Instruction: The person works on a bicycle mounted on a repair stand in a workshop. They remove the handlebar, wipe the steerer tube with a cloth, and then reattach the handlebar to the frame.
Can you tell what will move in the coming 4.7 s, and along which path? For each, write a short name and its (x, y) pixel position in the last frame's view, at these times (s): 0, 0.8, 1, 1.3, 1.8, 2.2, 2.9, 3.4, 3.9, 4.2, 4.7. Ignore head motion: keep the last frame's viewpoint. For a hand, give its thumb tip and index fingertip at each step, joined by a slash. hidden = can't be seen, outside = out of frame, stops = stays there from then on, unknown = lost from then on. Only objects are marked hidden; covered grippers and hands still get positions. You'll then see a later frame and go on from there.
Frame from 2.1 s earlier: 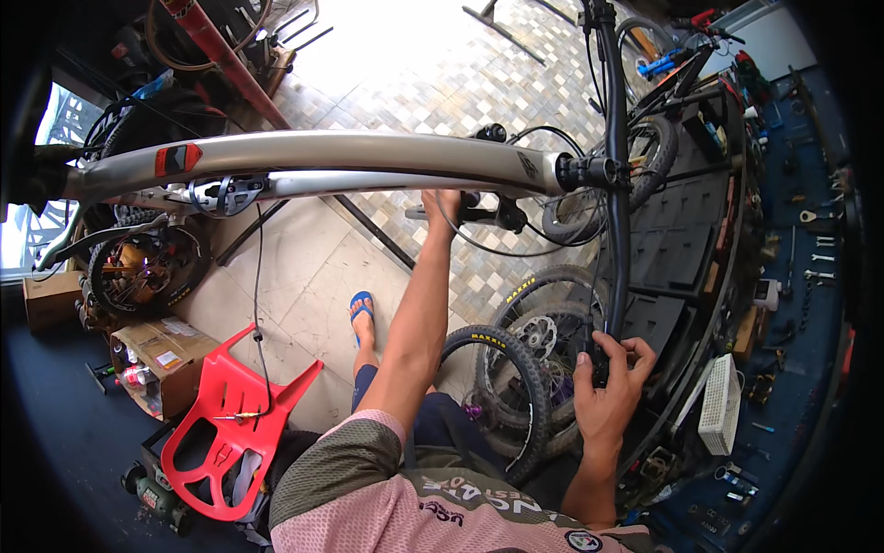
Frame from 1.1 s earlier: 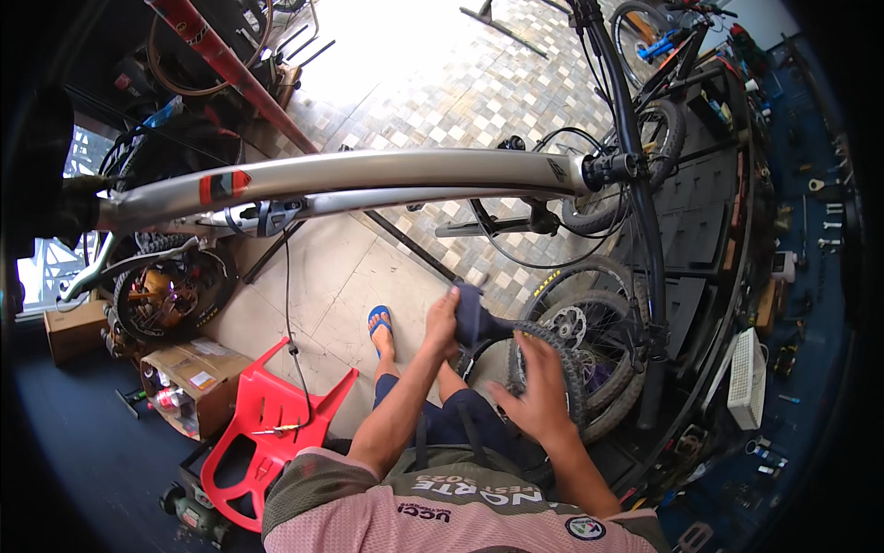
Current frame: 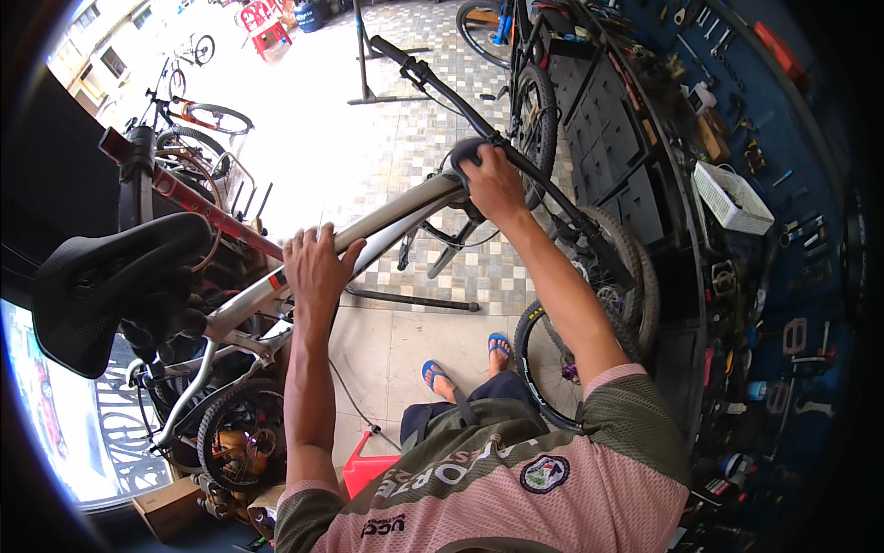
dark blue-grey cloth: (467, 155) (516, 221) (552, 318) (715, 327) (754, 246) hidden hidden (736, 239) stops
white plastic parts basket: (732, 199) (732, 199) (732, 199) (732, 199) (732, 199) (729, 202) (717, 229) (709, 343) (728, 349) stops
black bicycle handlebar with fork: (493, 137) (493, 137) (493, 137) (493, 137) (485, 165) (475, 164) (471, 157) (468, 145) stops
left hand: (361, 241)/(332, 232) (357, 244)/(322, 249) (352, 246)/(319, 247) (380, 217)/(357, 199) (558, 192)/(557, 174) (583, 189)/(580, 177) (585, 228)/(590, 218) (629, 308)/(638, 304) (662, 396)/(670, 388) (657, 400)/(664, 392) (648, 395)/(657, 388)
right hand: (473, 180)/(474, 165) (517, 254)/(530, 232) (573, 342)/(582, 306) (720, 333)/(735, 325) (751, 247)/(764, 253) (739, 210)/(736, 220) (730, 275)/(726, 266) (701, 396)/(703, 386) (726, 393)/(728, 383) (725, 387)/(737, 387) (701, 370)/(710, 362)

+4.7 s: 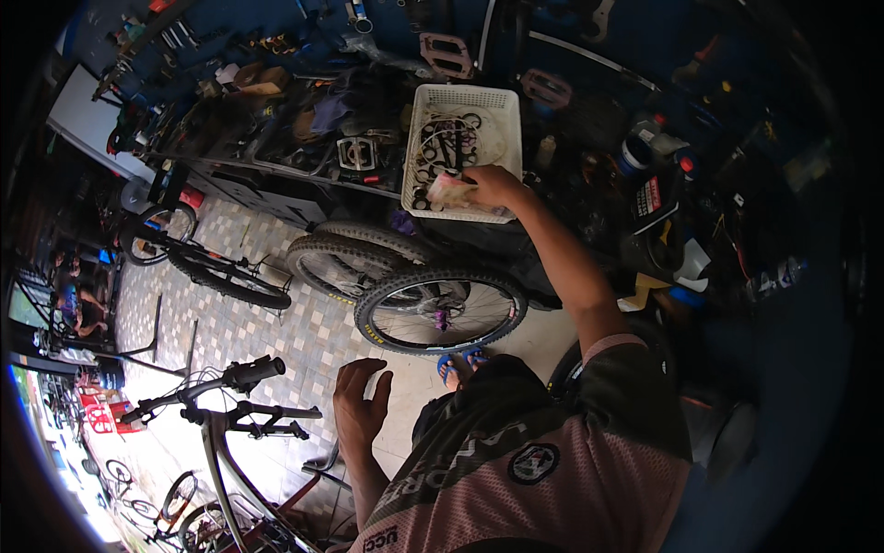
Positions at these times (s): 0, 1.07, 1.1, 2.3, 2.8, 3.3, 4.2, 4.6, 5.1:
folded banknotes: (453, 191) (731, 238) (724, 238) hidden hidden hidden hidden (723, 236) (723, 236)
left hand: (386, 376)/(381, 365) (577, 309)/(577, 298) (586, 312)/(585, 299) (378, 439)/(370, 434) (378, 428)/(369, 422) (365, 397)/(357, 390) (371, 390)/(365, 390) (347, 394)/(352, 398) (387, 338)/(440, 320)
right hand: (465, 203)/(465, 181) (722, 236)/(729, 232) (721, 237)/(728, 234) (514, 210)/(512, 201) (436, 139)/(432, 126) (504, 99)/(506, 102) (490, 181)/(503, 181) (532, 218)/(539, 192) (445, 344)/(437, 326)

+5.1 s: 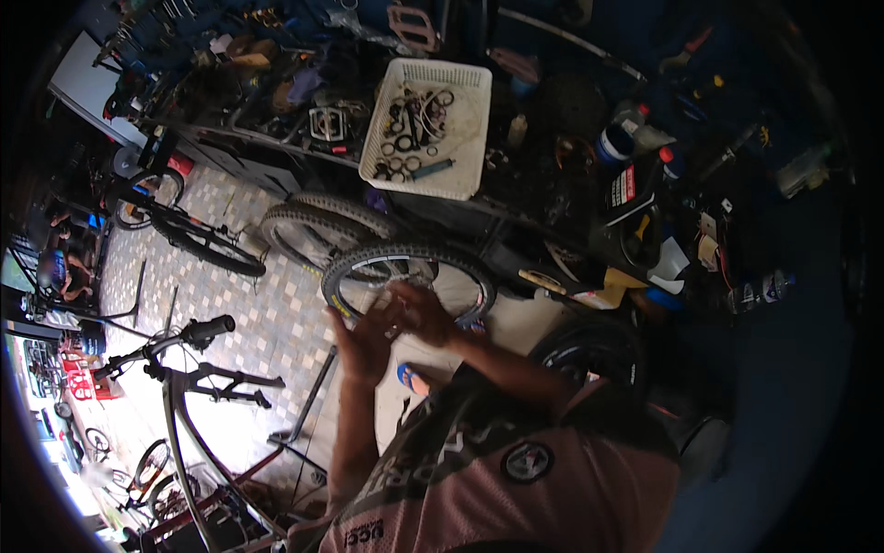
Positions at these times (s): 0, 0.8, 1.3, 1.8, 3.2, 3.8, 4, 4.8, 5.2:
blue and white grease tub: (613, 145) (612, 142) (612, 123) (463, 148) (447, 166) stops
white cable: (423, 113) (423, 113) (423, 113) (423, 113) (425, 116) (343, 90) (342, 73) (458, 386) (711, 276)
left hand: (331, 305)/(387, 292) (438, 185)/(429, 177) (414, 178)/(412, 174) (408, 160)/(404, 152) (423, 120)/(398, 111) (329, 100)/(327, 109) (299, 95)/(298, 112) (461, 352)/(443, 340) (592, 287)/(594, 258)
right hand: (393, 319)/(388, 300) (588, 136)/(630, 121) (594, 121)/(641, 98) (466, 180)/(464, 107) (490, 182)/(499, 140) (509, 182)/(513, 153) (499, 194)/(507, 165) (462, 366)/(453, 331) (747, 288)/(735, 288)

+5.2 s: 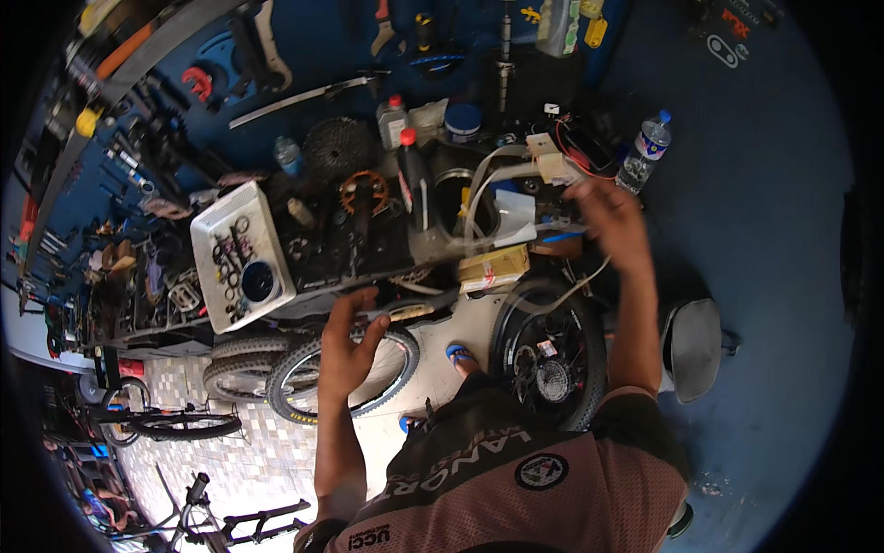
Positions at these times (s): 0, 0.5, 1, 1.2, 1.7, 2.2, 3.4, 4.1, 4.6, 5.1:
white cable: (532, 207) (616, 70) (576, 117) stops
left hand: (385, 318)/(372, 292) (423, 332)/(419, 321) (405, 356)/(399, 348) (384, 393)/(377, 388) (333, 537)/(330, 532) (321, 511)/(318, 504) (336, 395)/(331, 387) (354, 373)/(353, 365) (358, 386)/(353, 377) (337, 441)/(333, 435)
right hand: (580, 188)/(570, 197) (617, 65)/(621, 62) (583, 102)/(593, 98) (490, 170)/(484, 144) (292, 495)/(257, 470) (300, 460)/(280, 433) (382, 241)/(378, 218) (481, 252)/(482, 239) (435, 258)/(432, 243) (281, 365)/(269, 355)

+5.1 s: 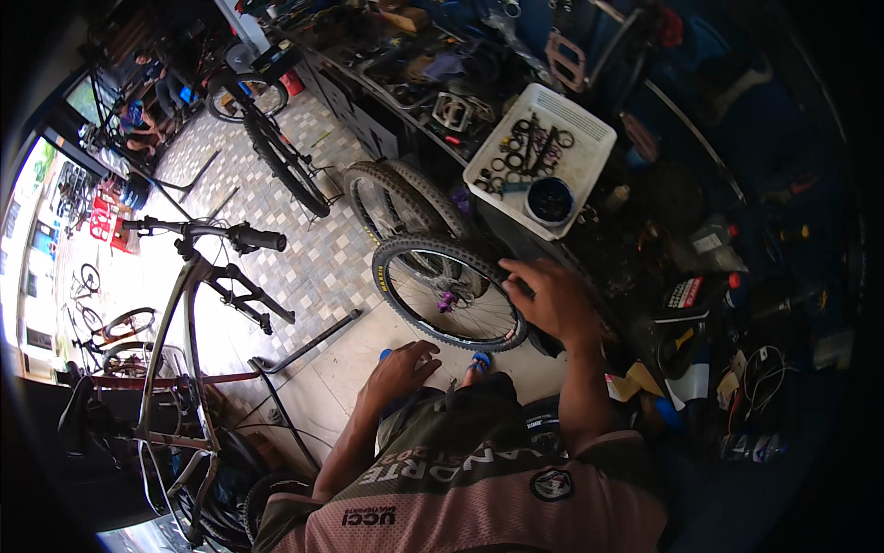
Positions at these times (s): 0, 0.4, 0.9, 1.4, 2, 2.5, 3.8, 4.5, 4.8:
dark blue-grey cloth: (445, 65) (445, 65) (445, 65) (442, 66) (484, 72) (477, 43) (439, 64) stops
black bicycle handlebar with fork: (189, 229) (189, 229) (189, 229) (197, 238) (199, 245) (195, 243) (189, 231) stops
left hand: (437, 364)/(434, 352) (344, 359)/(347, 347) (218, 272)/(220, 280) (211, 222)/(212, 222) (218, 220)/(216, 222) (215, 216)/(214, 226) (416, 226)/(419, 193) (501, 198)/(507, 198) (493, 195)/(502, 201)
right hand: (510, 286)/(509, 266) (355, 277)/(352, 257) (337, 230)/(341, 213) (431, 83)/(441, 54) (484, 59)/(493, 53) (476, 29)/(492, 20) (552, 241)/(564, 235) (594, 276)/(601, 269) (587, 258)/(592, 251)

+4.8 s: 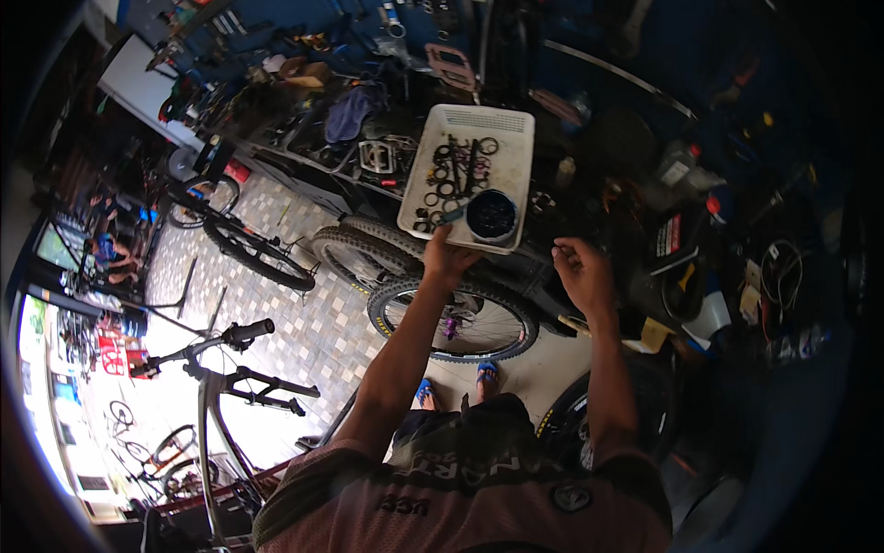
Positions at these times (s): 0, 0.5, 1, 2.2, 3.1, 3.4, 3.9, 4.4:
white plastic parts basket: (468, 176) (484, 154) (496, 166) stops
blue hex key set: hidden hidden hidden (434, 85) (316, 381) (296, 392) (243, 357) (247, 356)
left hand: (447, 223)/(460, 222) (477, 218)/(475, 223) (380, 345)/(391, 348) (357, 428)/(364, 432) (302, 375)/(329, 387) (257, 406)/(283, 411) (249, 390)/(258, 377) (265, 363)/(261, 359)
right hand: (555, 252)/(558, 242) (447, 195)/(450, 181) (448, 88)/(454, 87) (431, 81)/(433, 81) (324, 385)/(303, 372) (296, 400)/(288, 387) (234, 355)/(241, 356) (239, 352)/(245, 355)

